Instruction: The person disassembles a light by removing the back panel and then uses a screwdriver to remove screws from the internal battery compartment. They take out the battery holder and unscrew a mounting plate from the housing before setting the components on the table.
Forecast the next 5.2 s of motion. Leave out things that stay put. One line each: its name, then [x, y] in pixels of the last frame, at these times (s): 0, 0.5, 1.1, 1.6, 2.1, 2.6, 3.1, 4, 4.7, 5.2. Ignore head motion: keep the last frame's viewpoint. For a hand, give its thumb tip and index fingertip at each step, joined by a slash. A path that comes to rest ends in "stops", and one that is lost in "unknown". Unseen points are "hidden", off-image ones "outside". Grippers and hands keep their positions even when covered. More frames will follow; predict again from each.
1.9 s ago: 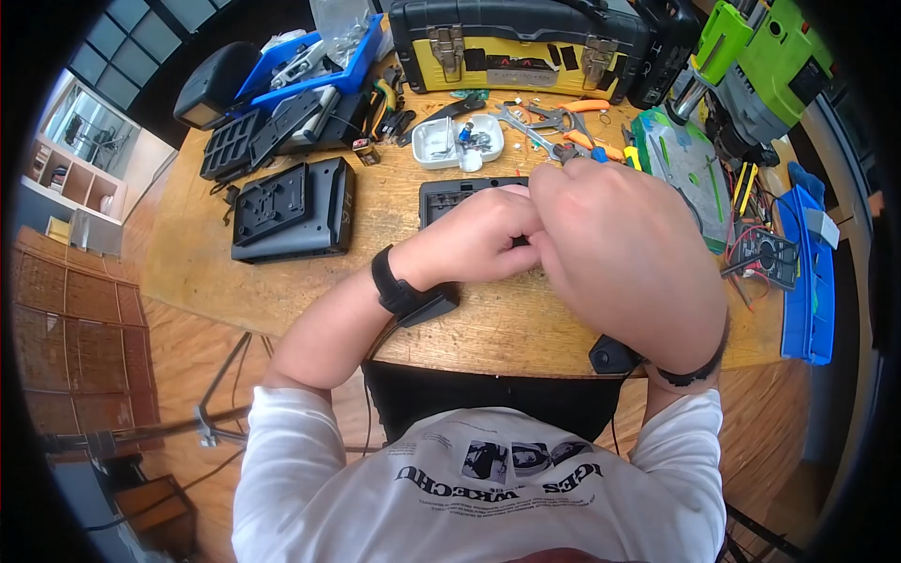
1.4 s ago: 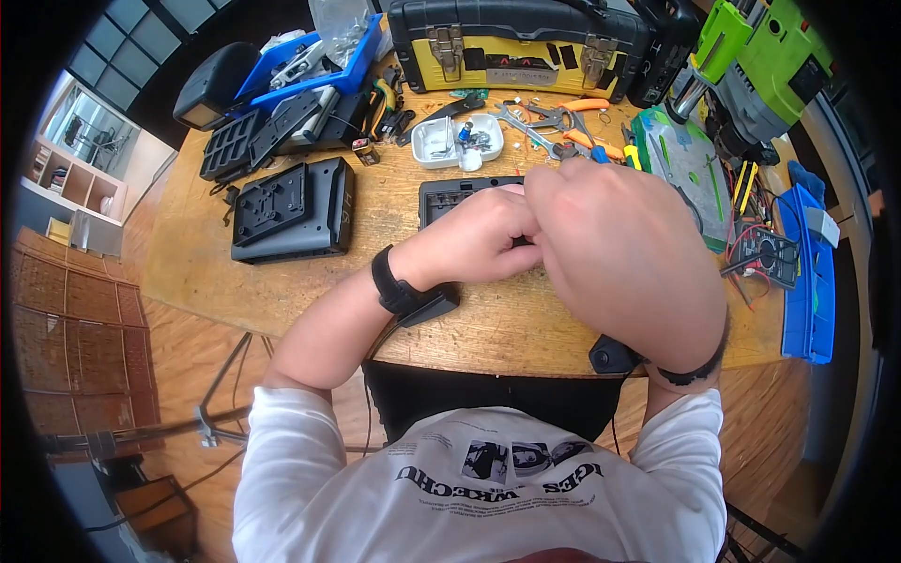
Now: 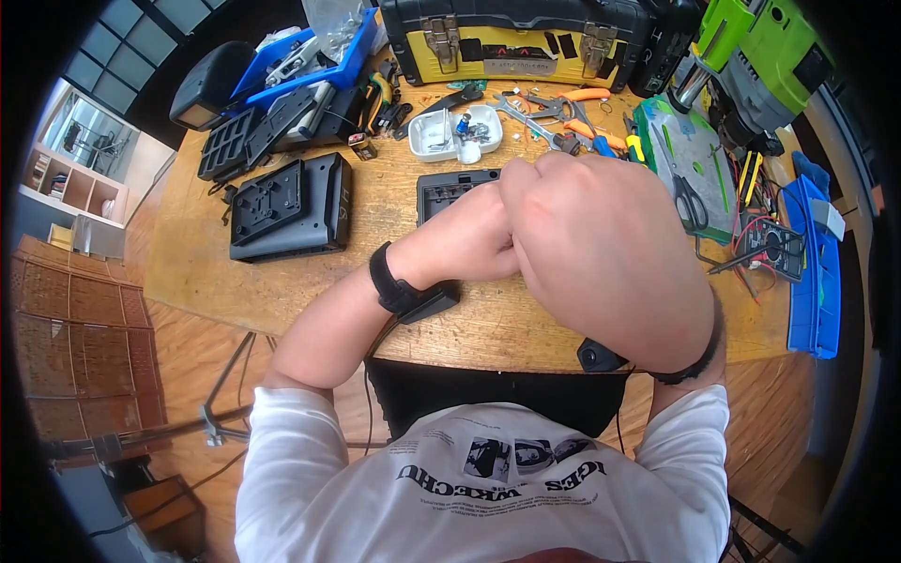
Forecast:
green and yellow screwdriver: hidden hidden [557, 228] [571, 201] [572, 205] [574, 201] [577, 203] [561, 233] hidden hidden
right hand: [535, 231]/[538, 213] [549, 209]/[576, 192] [574, 216]/[587, 194] [574, 211]/[586, 190] [570, 220]/[587, 193] [584, 216]/[593, 191] [586, 218]/[593, 190] [579, 218]/[591, 190] [548, 199]/[558, 189] [543, 201]/[551, 186]

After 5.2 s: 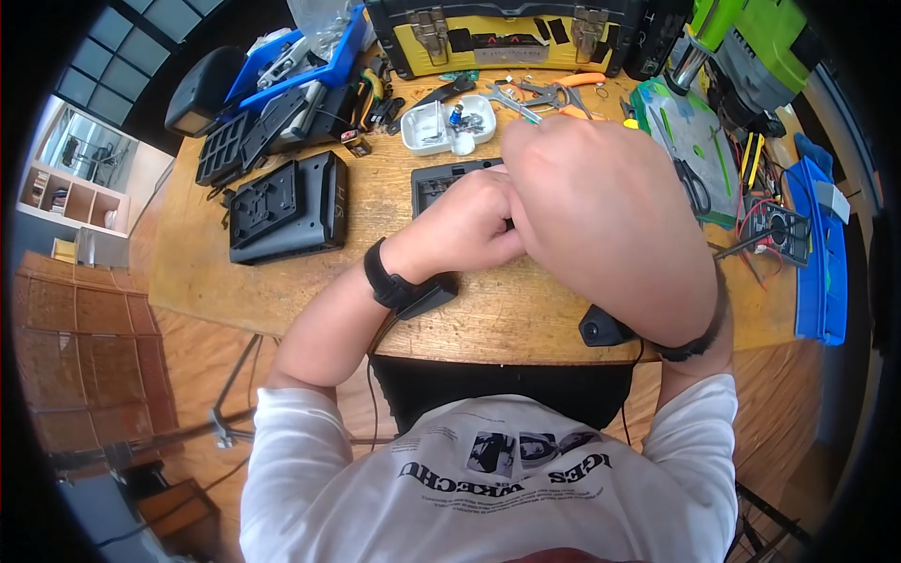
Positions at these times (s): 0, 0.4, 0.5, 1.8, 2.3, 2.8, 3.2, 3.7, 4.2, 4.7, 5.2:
green and yellow screwdriver: hidden hidden hidden [547, 216] [546, 214] [613, 185] [652, 169] [629, 175] stops
left hand: [537, 233]/[545, 225] [535, 232]/[540, 221] [534, 232]/[541, 220] [540, 229]/[543, 220] [515, 210]/[538, 205] [516, 212]/[542, 203] [537, 233]/[549, 218] [544, 236]/[546, 227] stops
right hand: [534, 189]/[542, 174] [536, 198]/[540, 176] [537, 198]/[541, 177] [560, 212]/[571, 184] [552, 201]/[563, 181] [551, 198]/[553, 179] [649, 171]/[654, 163] [627, 170]/[631, 160] [626, 177]/[634, 168] [622, 177]/[629, 166] [621, 173]/[626, 156]

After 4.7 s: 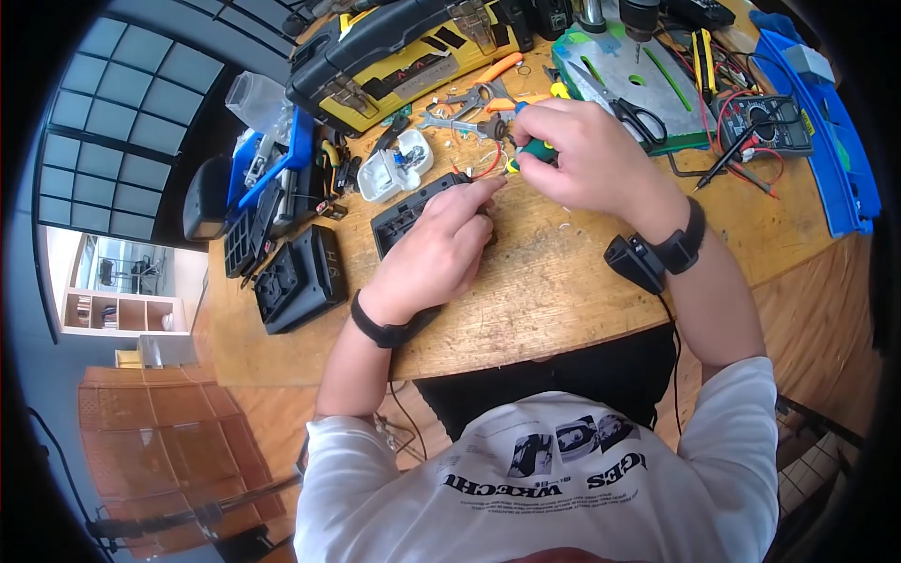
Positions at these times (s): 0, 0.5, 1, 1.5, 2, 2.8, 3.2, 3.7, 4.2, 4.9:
green and yellow screwdriver: [532, 155] [533, 149] [528, 138] [506, 165] [500, 170] [500, 173] [502, 176] [499, 175] [502, 175] [416, 210]
left hand: [482, 237]/[484, 233] [480, 240]/[483, 232] [477, 242]/[478, 224] [471, 251]/[465, 176] [471, 250]/[464, 176] [469, 249]/[463, 178] [468, 248]/[462, 177] [468, 248]/[462, 177] [469, 249]/[461, 179] [469, 250]/[461, 193]
right hand: [529, 153]/[529, 139] [524, 150]/[519, 131] [508, 129]/[518, 113] [494, 164]/[495, 140] [496, 168]/[493, 142] [493, 169]/[491, 144] [495, 176]/[492, 148] [496, 174]/[490, 146] [499, 176]/[492, 147] [398, 216]/[406, 182]

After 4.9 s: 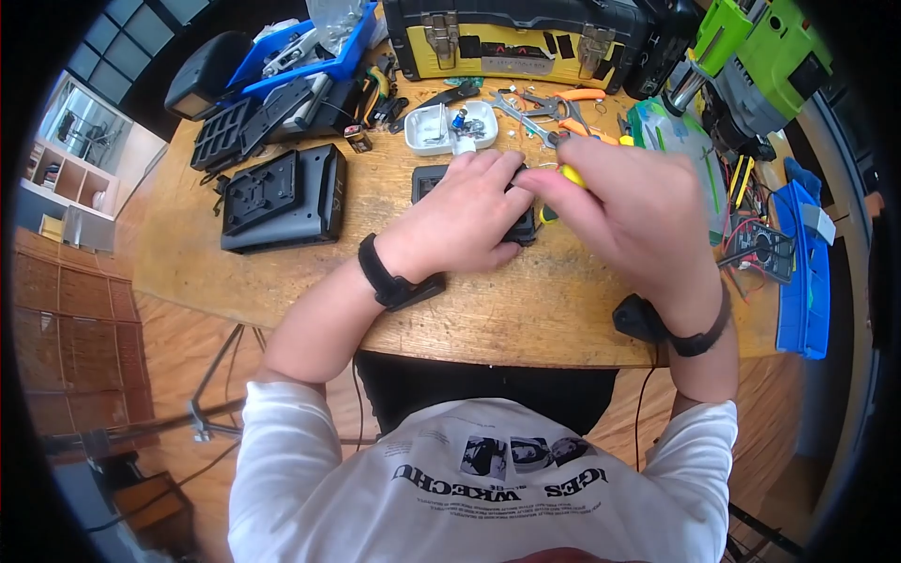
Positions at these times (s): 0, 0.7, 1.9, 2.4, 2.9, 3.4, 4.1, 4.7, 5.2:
green and yellow screwdriver: [560, 194] [572, 208] [551, 224] [552, 220] [557, 216] [559, 213] [561, 212] [563, 214] [585, 199]
left hand: [511, 244]/[531, 189] [512, 244]/[534, 186] [529, 236]/[541, 199] [533, 237]/[535, 200] [535, 240]/[539, 197] [536, 235]/[537, 199] [497, 240]/[516, 161] [502, 240]/[509, 152] [501, 246]/[522, 160]
right hand: [537, 189]/[563, 164] [570, 199]/[565, 173] [551, 222]/[556, 196] [552, 234]/[559, 209] [556, 229]/[564, 205] [562, 222]/[569, 203] [562, 217]/[580, 199] [564, 220]/[584, 202] [594, 207]/[591, 178]

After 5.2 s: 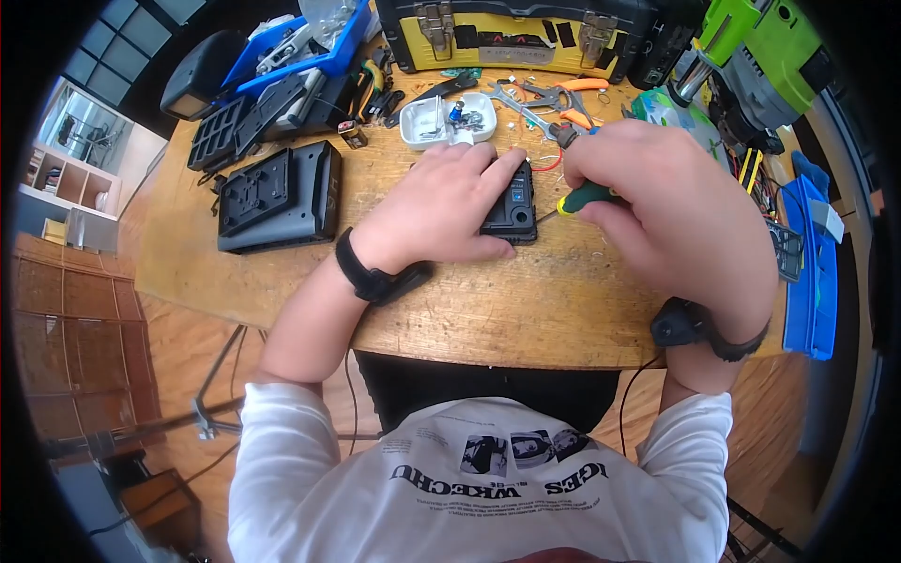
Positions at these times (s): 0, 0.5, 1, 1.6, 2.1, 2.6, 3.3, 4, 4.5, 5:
green and yellow screwdriver: [586, 197] [585, 200] [585, 203] [583, 208] [569, 219] [561, 221] [550, 224] [554, 205] hidden hidden
left hand: [500, 244]/[520, 154] [503, 243]/[517, 156] [503, 242]/[515, 158] [502, 243]/[515, 161] [504, 242]/[517, 156] [507, 243]/[516, 154] [508, 244]/[515, 153] [506, 241]/[516, 155] [506, 230]/[506, 184] [504, 242]/[515, 160]

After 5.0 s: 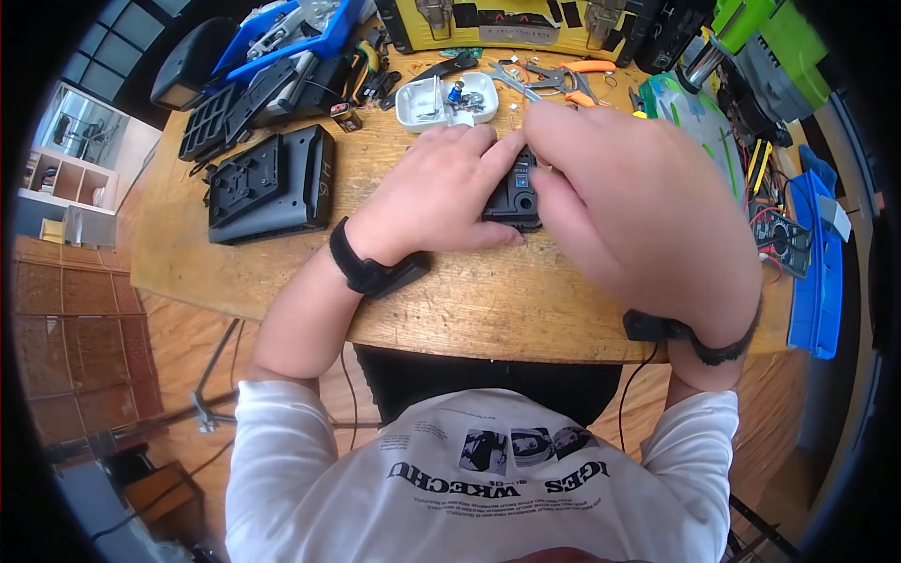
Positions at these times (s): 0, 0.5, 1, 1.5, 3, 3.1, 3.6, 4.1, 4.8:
green and yellow screwdriver: hidden hidden hidden [565, 205] [549, 223] [547, 220] [543, 208] [546, 204] [551, 199]
right hand: [560, 180]/[565, 161] [553, 205]/[565, 188] [553, 208]/[566, 188] [563, 220]/[583, 181] [561, 240]/[556, 193] [553, 238]/[550, 190] [544, 222]/[540, 179] [561, 216]/[560, 189] [549, 208]/[563, 187]

